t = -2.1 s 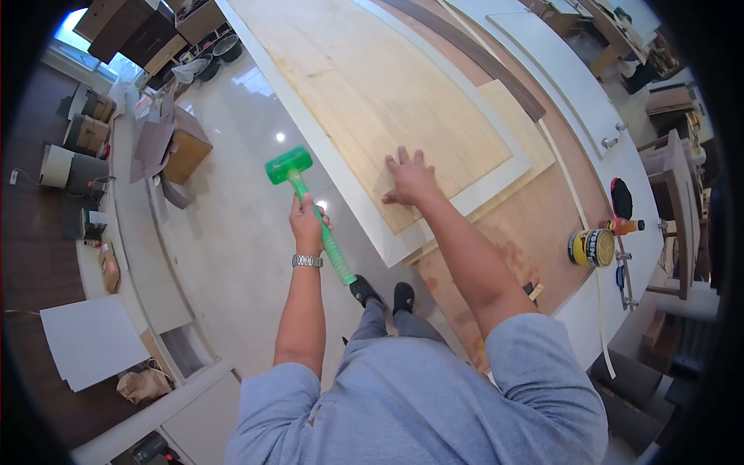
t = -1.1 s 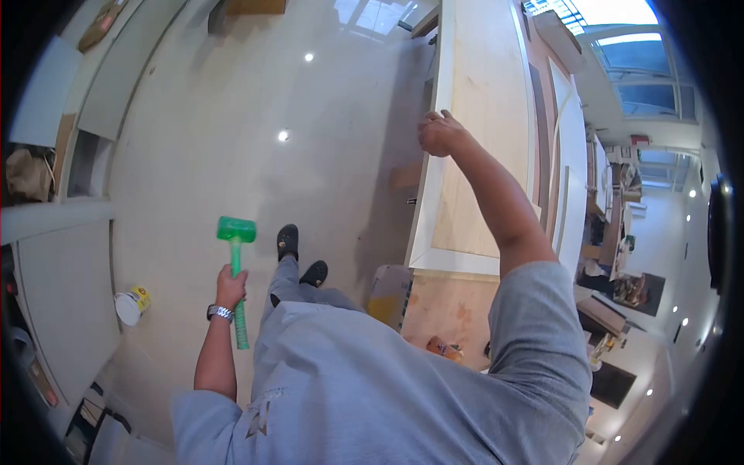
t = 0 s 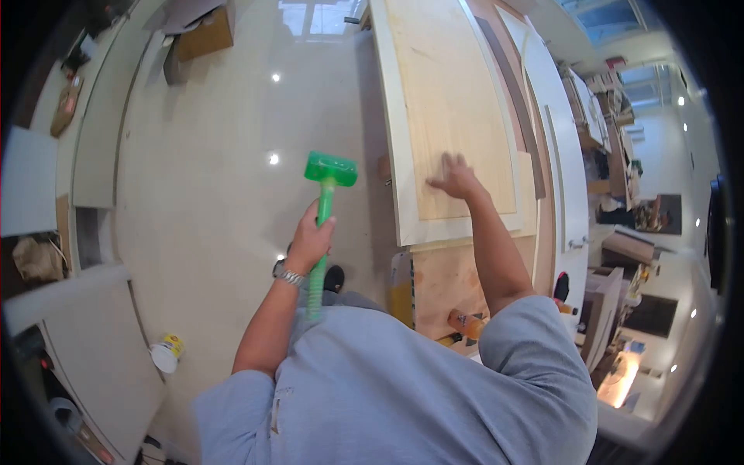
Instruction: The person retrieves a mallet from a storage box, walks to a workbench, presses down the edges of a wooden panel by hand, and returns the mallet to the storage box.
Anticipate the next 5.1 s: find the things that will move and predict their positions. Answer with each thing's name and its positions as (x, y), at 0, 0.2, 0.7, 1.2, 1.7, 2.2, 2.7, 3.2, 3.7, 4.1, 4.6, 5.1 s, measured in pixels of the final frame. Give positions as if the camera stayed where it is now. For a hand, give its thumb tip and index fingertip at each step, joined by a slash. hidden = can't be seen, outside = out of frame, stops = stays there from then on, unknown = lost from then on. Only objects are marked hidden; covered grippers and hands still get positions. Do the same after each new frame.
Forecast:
green mallet: (325, 203) (350, 181) (365, 170) (370, 178) (374, 172) (374, 224) (374, 256) (372, 250) (341, 194) (325, 147) (363, 157) (358, 127)
left hand: (332, 219)/(328, 204) (361, 188)/(349, 171) (372, 177)/(359, 158) (375, 185)/(363, 165) (381, 178)/(365, 158) (379, 233)/(364, 210) (380, 269)/(366, 246) (381, 263)/(366, 239) (350, 206)/(348, 204) (333, 143)/(335, 142) (372, 149)/(368, 142) (368, 119)/(366, 116)
right hand: (425, 179)/(438, 150) (422, 192)/(442, 160) stops

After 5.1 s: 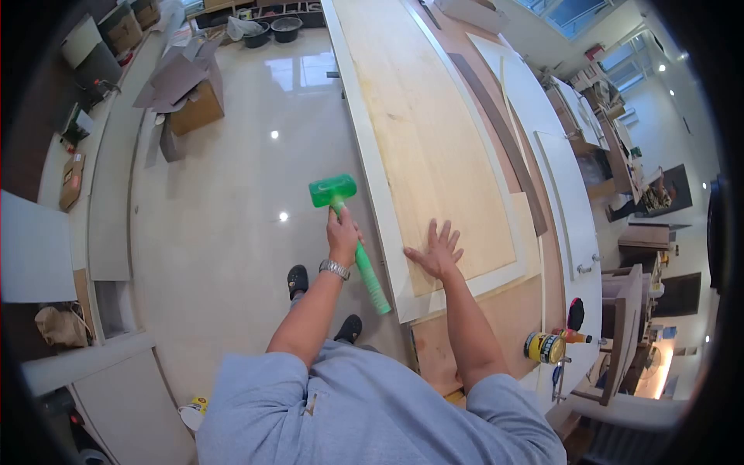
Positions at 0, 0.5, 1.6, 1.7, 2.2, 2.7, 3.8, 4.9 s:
green mallet: (342, 216) (334, 176) (322, 139) (334, 142) (330, 117) (325, 100) (316, 80) (317, 58)
left hand: (349, 208)/(349, 202) (339, 168)/(339, 165) (324, 131)/(326, 134) (333, 131)/(335, 135) (332, 108)/(333, 113) (328, 91)/(330, 96) (319, 70)/(323, 74) (317, 52)/(320, 56)

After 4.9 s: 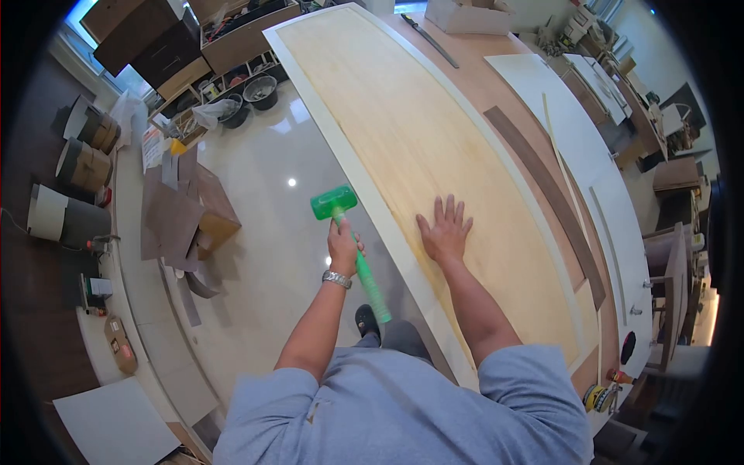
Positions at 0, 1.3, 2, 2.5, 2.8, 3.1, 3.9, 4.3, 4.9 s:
green mallet: (343, 227) (311, 187) (309, 166) (296, 143) (296, 131) (291, 117) (273, 82) (266, 73) (260, 67)
left hand: (340, 219)/(345, 218) (312, 181)/(318, 186) (313, 164)/(321, 170) (302, 138)/(309, 145) (299, 126)/(304, 133) (293, 115)/(298, 121) (273, 79)/(277, 85) (268, 69)/(272, 74) (262, 64)/(267, 70)
right hand: (421, 217)/(442, 197) (390, 145)/(409, 131) (387, 143)/(407, 129) unknown

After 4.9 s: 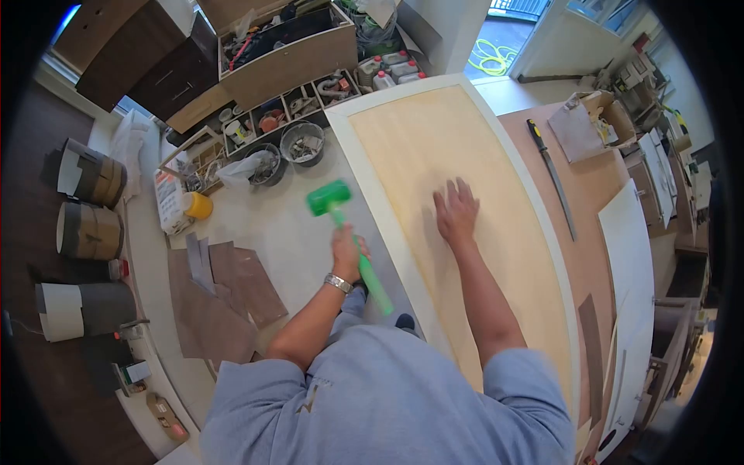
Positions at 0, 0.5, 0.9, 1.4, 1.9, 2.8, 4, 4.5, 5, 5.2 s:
green mallet: (341, 223) (338, 211) (336, 194) (331, 180) (326, 169) (316, 144) (313, 158) (398, 238) (496, 388) (476, 417)
left hand: (344, 221)/(351, 227) (345, 213)/(350, 218) (342, 195)/(347, 200) (335, 180)/(338, 187) (328, 169)/(332, 177) (319, 143)/(323, 150) (315, 152)/(318, 159) (389, 244)/(387, 241) (479, 391)/(484, 384) (461, 415)/(475, 413)

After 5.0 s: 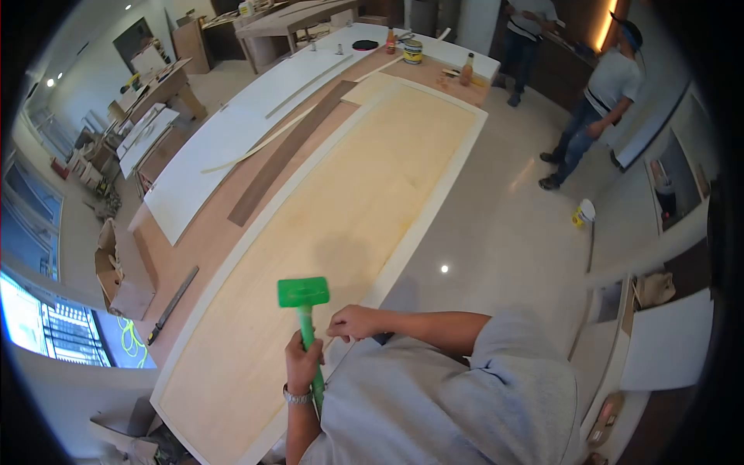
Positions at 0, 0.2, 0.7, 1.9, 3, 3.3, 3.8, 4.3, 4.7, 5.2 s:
green mallet: (307, 328) (342, 327) (381, 300) (258, 174) (253, 181) (253, 181) (253, 180) (263, 163) (411, 161) (508, 161)
left hand: (318, 341)/(315, 332) (348, 344)/(343, 325) (366, 362)/(356, 358) (245, 206)/(238, 204) (329, 249)/(322, 244) (271, 221)/(265, 218) (245, 204)/(237, 197) (254, 192)/(247, 194) (397, 204)/(392, 193) (456, 176)/(444, 163)
right hand: (328, 335)/(330, 336) (344, 331)/(340, 335) (385, 293)/(374, 289) (506, 346)/(508, 345) (425, 217)/(428, 221) (429, 217)/(429, 221) (431, 217)/(432, 222) (432, 216)/(431, 221) (424, 175)/(427, 171) (502, 159)/(502, 160)

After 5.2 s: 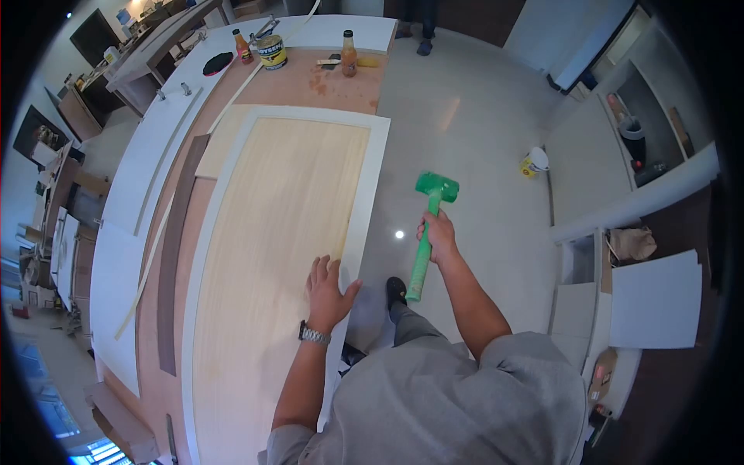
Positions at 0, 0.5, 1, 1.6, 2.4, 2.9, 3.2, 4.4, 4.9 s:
green mallet: (431, 216) (420, 160) (420, 151) (422, 149) (432, 176) (433, 184) (457, 178) (442, 188) (415, 153)
left hand: (356, 281)/(336, 261) (334, 179)/(311, 167) (327, 165)/(304, 153) unknown
right hand: (423, 213)/(423, 212) (419, 153)/(416, 159) (424, 155)/(419, 158) (422, 167)/(424, 149) (442, 204)/(439, 175) (440, 211)/(438, 179) (463, 196)/(446, 175) (447, 194)/(434, 192) (408, 152)/(408, 146)

